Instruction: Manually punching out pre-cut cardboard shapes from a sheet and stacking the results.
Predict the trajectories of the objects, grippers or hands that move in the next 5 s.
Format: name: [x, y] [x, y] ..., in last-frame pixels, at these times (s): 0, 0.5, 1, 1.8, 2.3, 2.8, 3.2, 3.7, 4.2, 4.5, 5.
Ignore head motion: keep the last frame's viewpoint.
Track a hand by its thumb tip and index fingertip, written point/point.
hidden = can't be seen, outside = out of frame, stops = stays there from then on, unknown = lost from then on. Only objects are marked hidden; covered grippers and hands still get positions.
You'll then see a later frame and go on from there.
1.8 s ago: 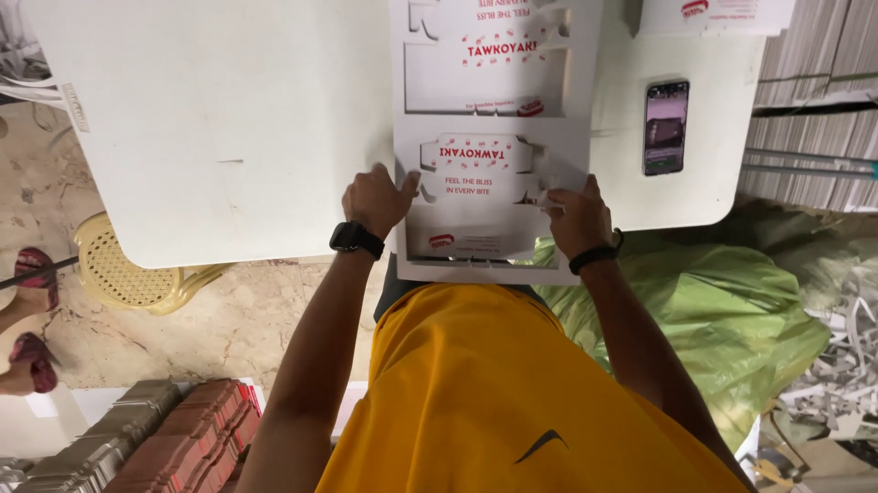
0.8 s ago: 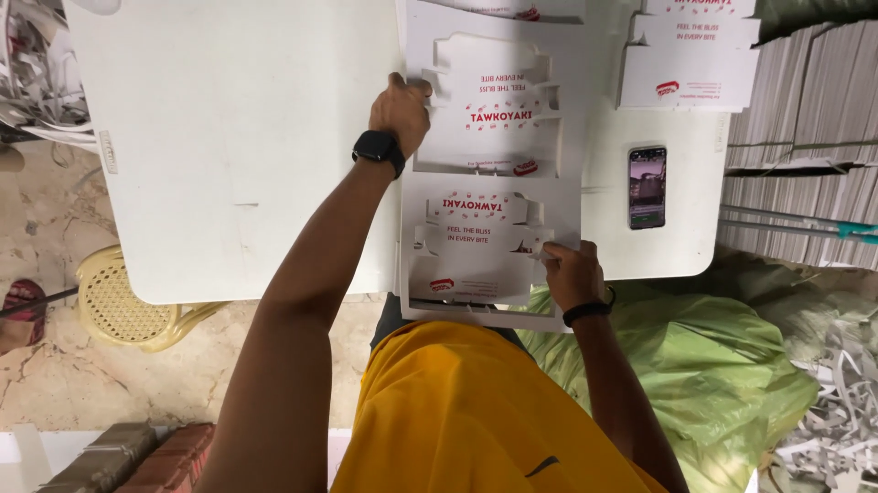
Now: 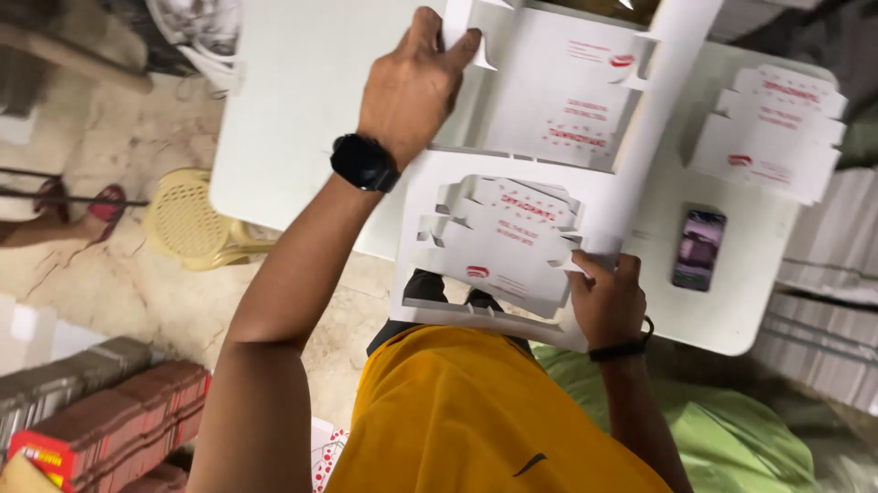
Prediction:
white cardboard offcut frame: [528, 164] [339, 115] [360, 119] [367, 85] [365, 85] [366, 90] [359, 86] stops
bunch of punched-out Tawkoyaki box blanks: [505, 244] [505, 244] [505, 244] [505, 244] [505, 244] [505, 244] [505, 244] [505, 244] [505, 244] [505, 244] [527, 234]
left hand: [436, 61]/[467, 29] [241, 23]/[251, 14] [312, 54]/[323, 47] [321, 18]/outside [317, 25]/outside [318, 32]/outside [283, 91]/[279, 69] [266, 132]/[262, 112] [308, 123]/[310, 103] [416, 218]/[417, 195] [477, 248]/[462, 237]
right hand: [574, 275]/[576, 254] [412, 204]/[410, 191] [393, 190]/[392, 184] [402, 160]/[400, 154] [398, 161]/[398, 152] [398, 165]/[398, 157] [397, 164]/[398, 152] [384, 163]/[404, 139] [415, 249]/[430, 238] [529, 296]/[552, 293] [544, 293]/[575, 287]

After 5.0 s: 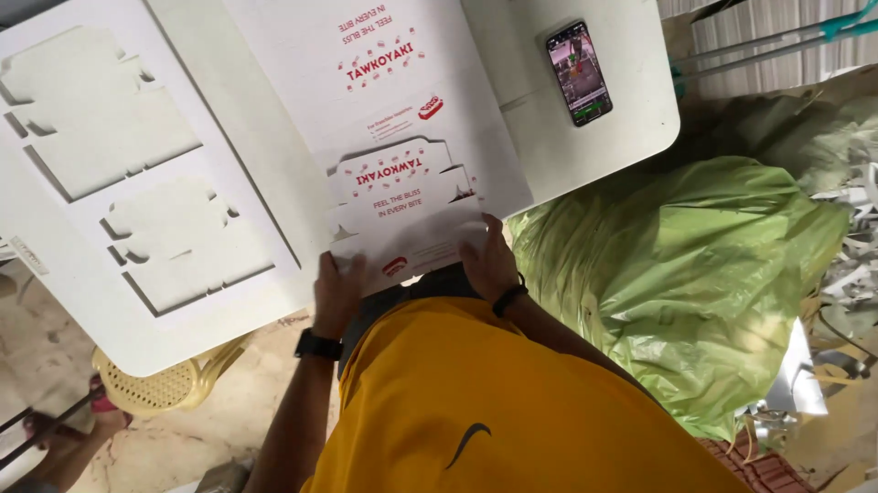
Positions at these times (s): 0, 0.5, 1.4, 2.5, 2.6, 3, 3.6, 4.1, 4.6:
bunch of punched-out Tawkoyaki box blanks: [405, 208] [416, 228] [452, 86] outside outside outside stops
left hand: [369, 265]/[352, 261] [362, 245]/[347, 230] [406, 195]/[393, 178] [397, 253]/[388, 254] [397, 255]/[388, 256] [379, 253]/[370, 255] stops
right hand: [461, 246]/[483, 217] [472, 209]/[489, 181] [539, 200]/[515, 158] outside outside [530, 151]/[528, 146] [495, 197]/[505, 167] [497, 197]/[512, 174] [496, 198]/[514, 172]

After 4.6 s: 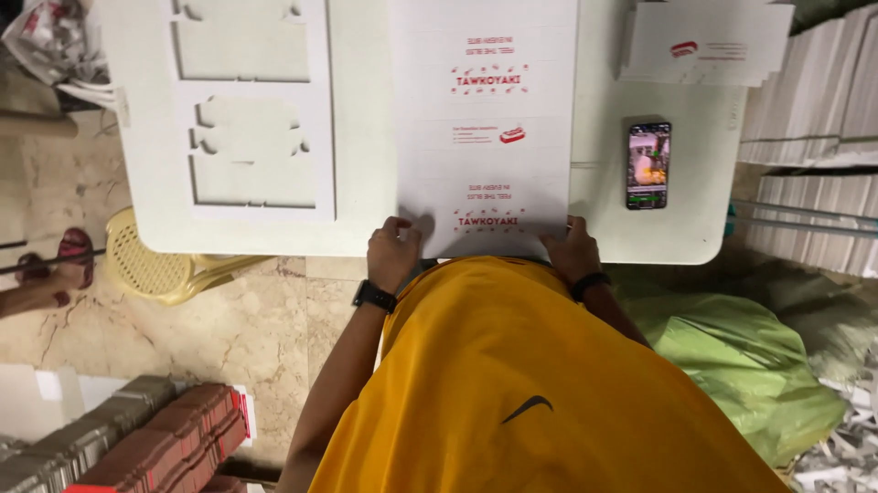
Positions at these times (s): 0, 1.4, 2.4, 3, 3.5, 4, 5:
left hand: [416, 230]/[407, 225] [422, 227]/[407, 222] [408, 265]/[401, 231] [412, 249]/[404, 234] [412, 247]/[401, 232] stops
right hand: [541, 236]/[565, 223] [539, 235]/[570, 220] [557, 257]/[558, 217] [540, 260]/[563, 217] stops

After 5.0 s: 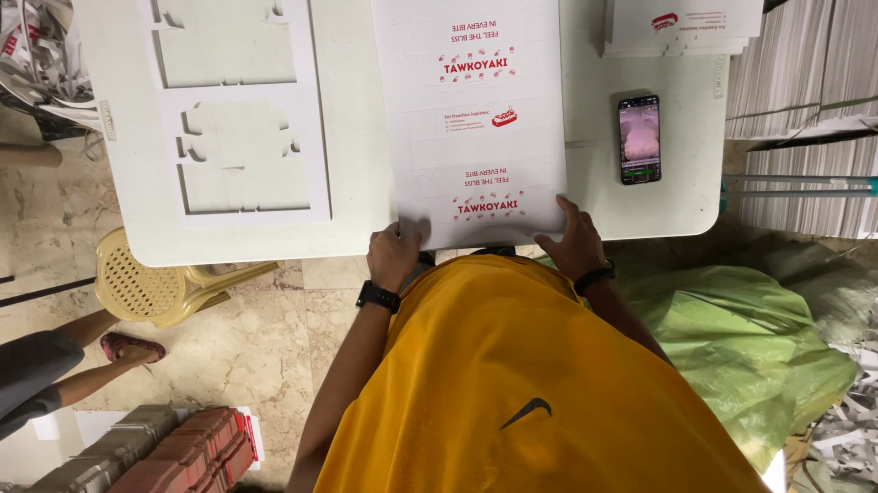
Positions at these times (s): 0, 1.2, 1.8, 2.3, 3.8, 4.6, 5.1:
batch of printed pre-cut Tawkoyaki sheets: [472, 96] [475, 89] [476, 67] [432, 113] [488, 157] [505, 172] [477, 158]
left hand: [416, 235]/[398, 227] [425, 207]/[416, 206] [405, 215]/[387, 207] [328, 154]/[204, 127] [323, 173]/[296, 164] [319, 183]/[281, 168] [319, 171]/[272, 148]
right hand: [536, 238]/[558, 197] [576, 187]/[586, 182] [548, 174]/[556, 162] [665, 223]/[662, 207] [684, 159]/[720, 160] [689, 183]/[735, 173] [671, 170]/[699, 123]

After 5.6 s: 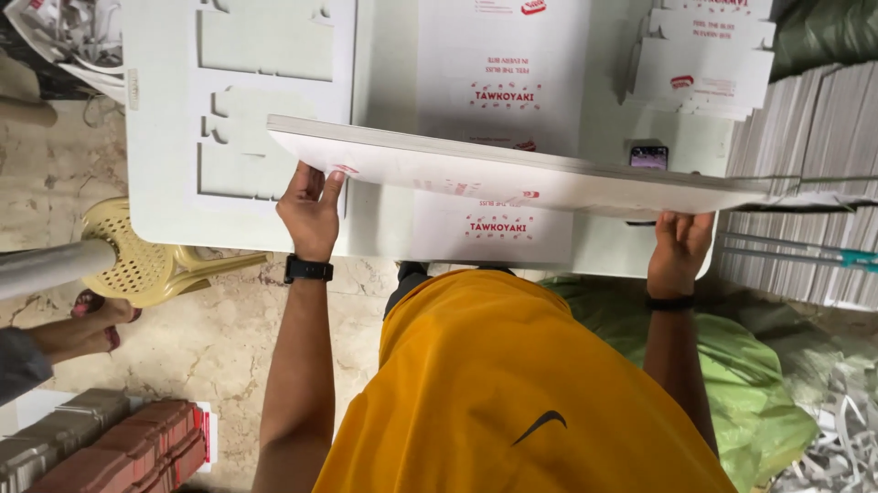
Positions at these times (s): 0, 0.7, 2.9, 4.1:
batch of printed pre-cut Tawkoyaki sheets: [510, 173] [520, 184] [497, 131] [499, 133]
left hand: [344, 169]/[309, 144] [344, 190]/[305, 165] unknown
right hand: [666, 208]/[707, 182] [667, 220]/[697, 206] [542, 175]/[552, 177] [544, 177]/[556, 181]

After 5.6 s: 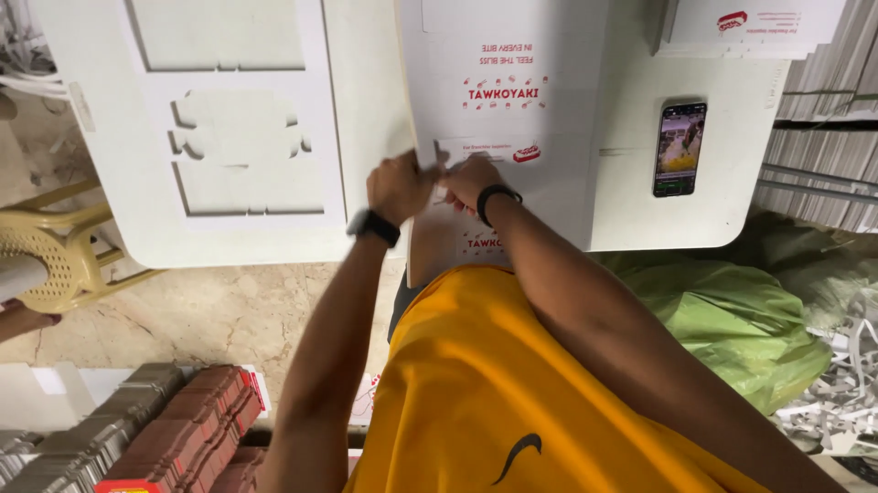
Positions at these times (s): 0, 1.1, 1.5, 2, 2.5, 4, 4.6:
batch of printed pre-cut Tawkoyaki sheets: [505, 120] [510, 115] [532, 133] [502, 122] [497, 124] [500, 145] [506, 137]
left hand: [438, 172]/[420, 173] [462, 143]/[428, 167] [454, 205]/[434, 198] [436, 171]/[402, 164] [435, 175]/[409, 170] [485, 258]/[487, 256] [493, 257]/[492, 268]
right hand: [439, 180]/[448, 203] [449, 154]/[455, 186] [439, 156]/[458, 194] [435, 143]/[453, 193] [489, 186]/[486, 214] [495, 256]/[476, 191] [503, 242]/[471, 186]

